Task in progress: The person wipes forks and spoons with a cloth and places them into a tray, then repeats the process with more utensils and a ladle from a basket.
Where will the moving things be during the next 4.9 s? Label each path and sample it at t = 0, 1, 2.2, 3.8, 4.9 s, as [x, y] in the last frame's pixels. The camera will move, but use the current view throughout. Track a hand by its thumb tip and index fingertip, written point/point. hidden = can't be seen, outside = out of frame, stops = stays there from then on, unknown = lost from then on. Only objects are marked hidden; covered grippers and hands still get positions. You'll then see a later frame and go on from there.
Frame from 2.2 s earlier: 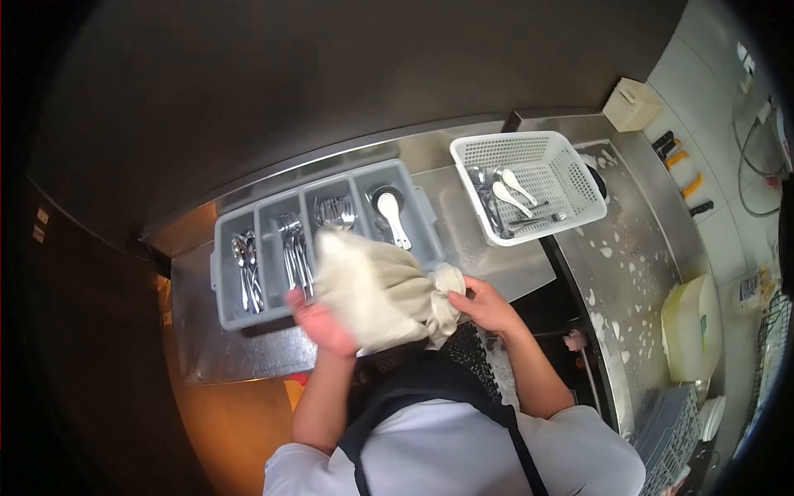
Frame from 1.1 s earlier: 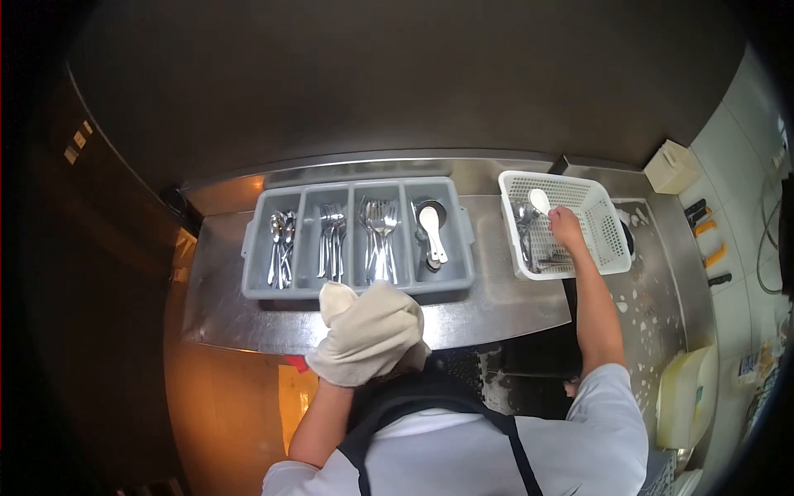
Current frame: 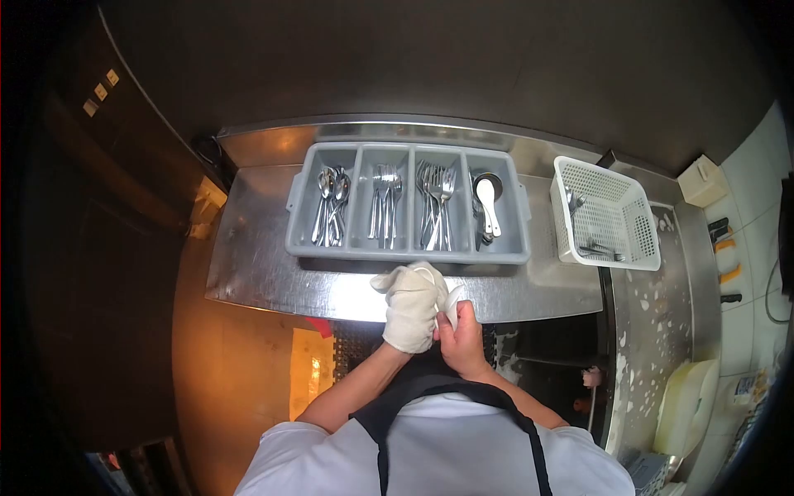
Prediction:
cream cloth: [412, 305] [385, 290] [470, 304] [434, 296] [381, 276]
white soup spoon: [444, 300] [373, 243] [487, 264] [488, 207] [488, 207]
white soup spoon: [454, 306] [454, 297] [556, 293] hidden hidden
left hand: [441, 294]/[441, 294] [395, 238]/[417, 259] [499, 299]/[490, 300] [461, 286]/[461, 274] [360, 240]/[365, 221]
right hand: [440, 315]/[448, 315] [412, 307]/[414, 287] [547, 286]/[522, 296] [452, 307]/[453, 306] [485, 341]/[457, 293]

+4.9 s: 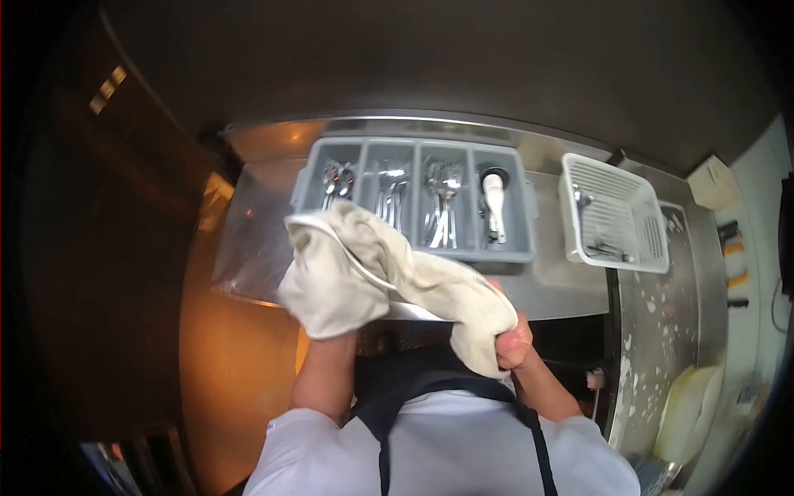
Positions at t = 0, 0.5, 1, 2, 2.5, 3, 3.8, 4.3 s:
cream cloth: [378, 275] [409, 278] [454, 303] [523, 298] [525, 285] [523, 304] [492, 307] [482, 314]
white soup spoon: hidden hidden hidden [494, 253] [490, 213] stops
bunch of metal utensils: [581, 211] [581, 211] [581, 211] [581, 211] [581, 211] [578, 215] [645, 175] [617, 234]
left hand: [358, 239]/[363, 220] [381, 221]/[414, 229] [440, 242]/[459, 270] [531, 265]/[539, 281] [544, 281]/[526, 255] [548, 302]/[525, 274] [511, 312]/[493, 287] [498, 304]/[482, 296]
right hand: [483, 345]/[456, 294] [439, 305]/[446, 275] [515, 318]/[516, 300] [568, 239]/[569, 224] [593, 220]/[599, 225] [571, 211]/[583, 216] [639, 179]/[633, 184] [622, 250]/[622, 240]

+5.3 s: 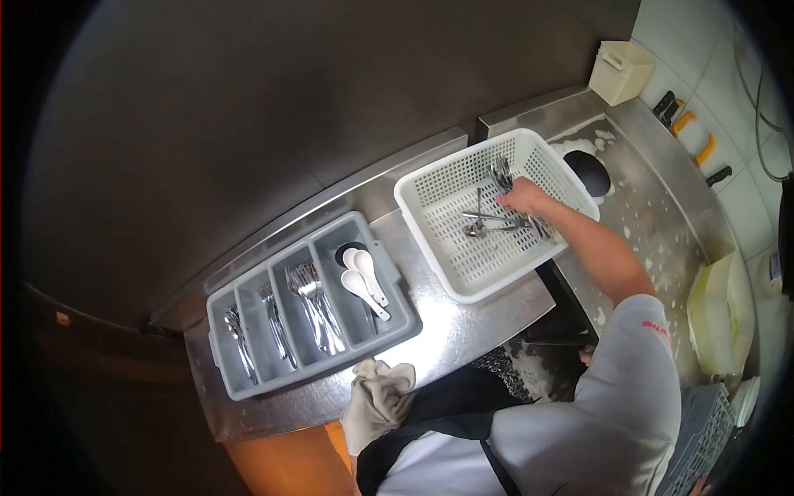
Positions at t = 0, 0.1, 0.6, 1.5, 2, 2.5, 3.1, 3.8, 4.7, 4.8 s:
cream cloth: [377, 402] [376, 402] [376, 401] [375, 402] [368, 408] [369, 408] [360, 414] [355, 420] [340, 433] [339, 433]
bunch of metal utensils: [511, 190] [506, 190] [474, 219] [488, 220] [474, 203] [470, 232] [475, 189] [471, 189] [543, 227] [528, 265]
left hand: [380, 386]/[381, 381] [375, 382]/[383, 373] [372, 385]/[382, 379] [388, 395]/[378, 385] [388, 397]/[374, 389] [371, 402]/[370, 388] [368, 408]/[362, 389] [362, 411]/[359, 397] [341, 421]/[353, 414] [337, 417]/[354, 418]
right hand: [498, 201]/[513, 197] [494, 203]/[511, 197] [476, 217]/[468, 216] [500, 228]/[501, 221] [481, 207]/[485, 204] [479, 239]/[482, 231] [455, 192]/[457, 192] [452, 198]/[455, 196] [542, 244]/[550, 232] [539, 273]/[547, 260]

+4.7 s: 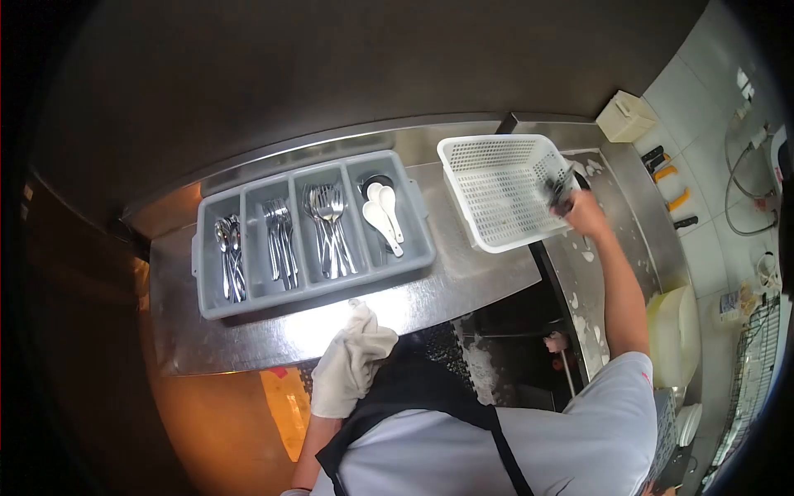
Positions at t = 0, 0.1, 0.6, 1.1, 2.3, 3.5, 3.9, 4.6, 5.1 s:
cream cloth: [351, 358] [351, 358] [355, 357] [349, 356] [345, 369] [348, 373] [339, 377] [338, 375] [336, 384]
bunch of metal utensils: [561, 198] [539, 229] [597, 221] [587, 263] [383, 326] [377, 328] [373, 337] [355, 325] [356, 337]
white perforated plastic basket: [509, 191] [513, 190] [566, 206] [527, 190] stops
left hand: [358, 343]/[368, 338] [354, 337]/[370, 342] [356, 335]/[371, 346] [348, 320]/[367, 324] [374, 368]/[368, 361] [388, 358]/[375, 337] [378, 352]/[362, 324] [370, 358]/[366, 345] [372, 373]/[368, 351]
right hand: [555, 213]/[562, 206] [545, 239]/[552, 230] [587, 229]/[594, 225] [564, 246]/[565, 250] [353, 367]/[357, 348] [381, 338]/[373, 332] [416, 340]/[379, 324] [361, 337]/[365, 305] [375, 319]/[374, 307]

